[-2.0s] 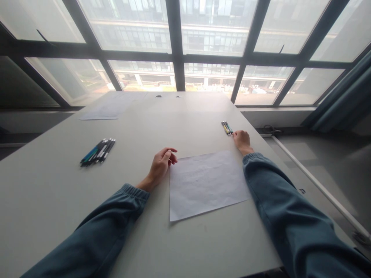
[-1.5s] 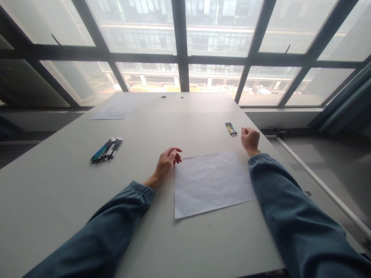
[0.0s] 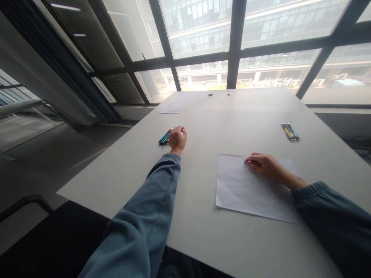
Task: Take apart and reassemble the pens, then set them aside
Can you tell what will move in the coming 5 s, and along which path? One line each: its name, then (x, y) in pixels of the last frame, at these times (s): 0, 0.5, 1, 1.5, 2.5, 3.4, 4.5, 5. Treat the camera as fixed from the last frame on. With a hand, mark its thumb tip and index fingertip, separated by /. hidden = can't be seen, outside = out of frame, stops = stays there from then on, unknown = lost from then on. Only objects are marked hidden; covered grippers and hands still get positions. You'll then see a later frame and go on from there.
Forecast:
black pen barrel: hidden hidden hidden (192, 123) (247, 152) (249, 149) stops
left hand: (184, 131)/(185, 129) (170, 134)/(169, 136) (168, 133)/(168, 135) (193, 119)/(192, 122) (236, 150)/(234, 148) (232, 150)/(231, 147) stops
right hand: (249, 163)/(246, 165) (248, 164)/(246, 165) (248, 164)/(246, 165) (248, 163)/(244, 164) (262, 154)/(261, 152) (268, 152)/(269, 150) stops

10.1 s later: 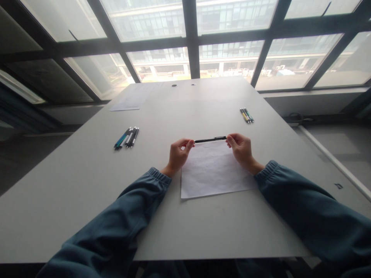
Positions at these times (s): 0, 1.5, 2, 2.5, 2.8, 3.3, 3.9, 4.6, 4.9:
left hand: (194, 141)/(195, 145) (194, 141)/(194, 147) (194, 141)/(194, 147) (194, 141)/(194, 148) (194, 140)/(194, 148) (194, 140)/(194, 150) (193, 140)/(193, 151) stops
right hand: (226, 136)/(227, 139) (226, 136)/(226, 142) (226, 136)/(226, 143) (227, 136)/(226, 144) (227, 135)/(226, 144) (227, 136)/(227, 146) (227, 136)/(228, 147) stops

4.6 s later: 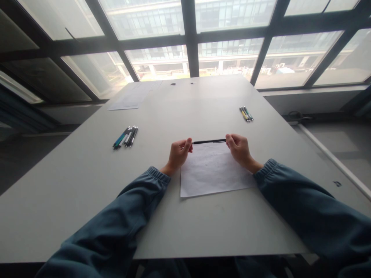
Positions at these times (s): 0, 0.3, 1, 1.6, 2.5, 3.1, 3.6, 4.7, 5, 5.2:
left hand: (192, 138)/(192, 152) (192, 138)/(191, 152) (191, 139)/(190, 154) (190, 139)/(190, 154) (193, 139)/(194, 146) (195, 142)/(195, 139) (197, 144)/(196, 145) (195, 142)/(194, 147) (198, 145)/(196, 146) (200, 147)/(195, 148)
right hand: (226, 134)/(230, 147) (226, 134)/(230, 147) (227, 134)/(230, 148) (227, 135)/(230, 149) (227, 133)/(228, 145) (221, 138)/(221, 138) (224, 135)/(226, 143) (222, 136)/(222, 141) (224, 134)/(229, 145) (225, 133)/(230, 148)

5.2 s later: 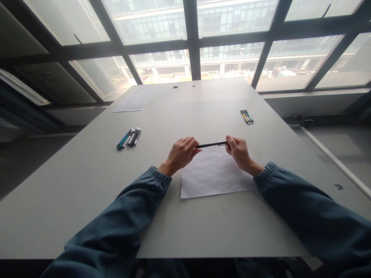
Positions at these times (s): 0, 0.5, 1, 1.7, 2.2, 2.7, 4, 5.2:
left hand: (202, 149)/(196, 149) (202, 149)/(196, 150) (200, 148)/(196, 149) (198, 147)/(192, 155) (199, 148)/(199, 137) (198, 146)/(198, 144) (194, 145)/(196, 152) (197, 146)/(197, 147)

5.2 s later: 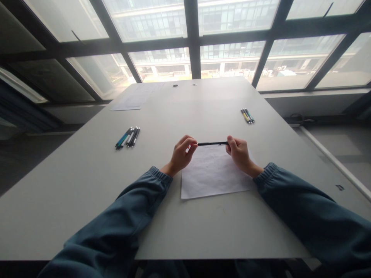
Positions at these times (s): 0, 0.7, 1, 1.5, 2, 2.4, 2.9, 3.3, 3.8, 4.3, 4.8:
black pen barrel: (212, 144) (210, 144) (209, 144) (209, 143) (209, 143) (210, 143) (213, 140) (214, 140) (221, 135) (213, 142) (212, 144)
thin pen ink refill: hidden hidden hidden hidden hidden hidden hidden hidden (190, 130) (209, 148) (210, 156)
left hand: (197, 145)/(197, 147) (194, 143)/(192, 152) (193, 142)/(191, 152) (192, 141)/(190, 151) (192, 141)/(190, 152) (194, 141)/(191, 154) (198, 143)/(199, 141) (197, 142)/(199, 142) (183, 133)/(185, 135) (200, 147)/(201, 148) (202, 154)/(204, 155)
right hand: (229, 135)/(230, 151) (226, 138)/(229, 153) (225, 138)/(225, 150) (224, 140)/(223, 145) (223, 141)/(223, 140) (224, 140)/(224, 141) (227, 138)/(227, 139) (228, 137)/(228, 138) (234, 136)/(233, 134) (225, 139)/(223, 138) (223, 142)/(222, 142)

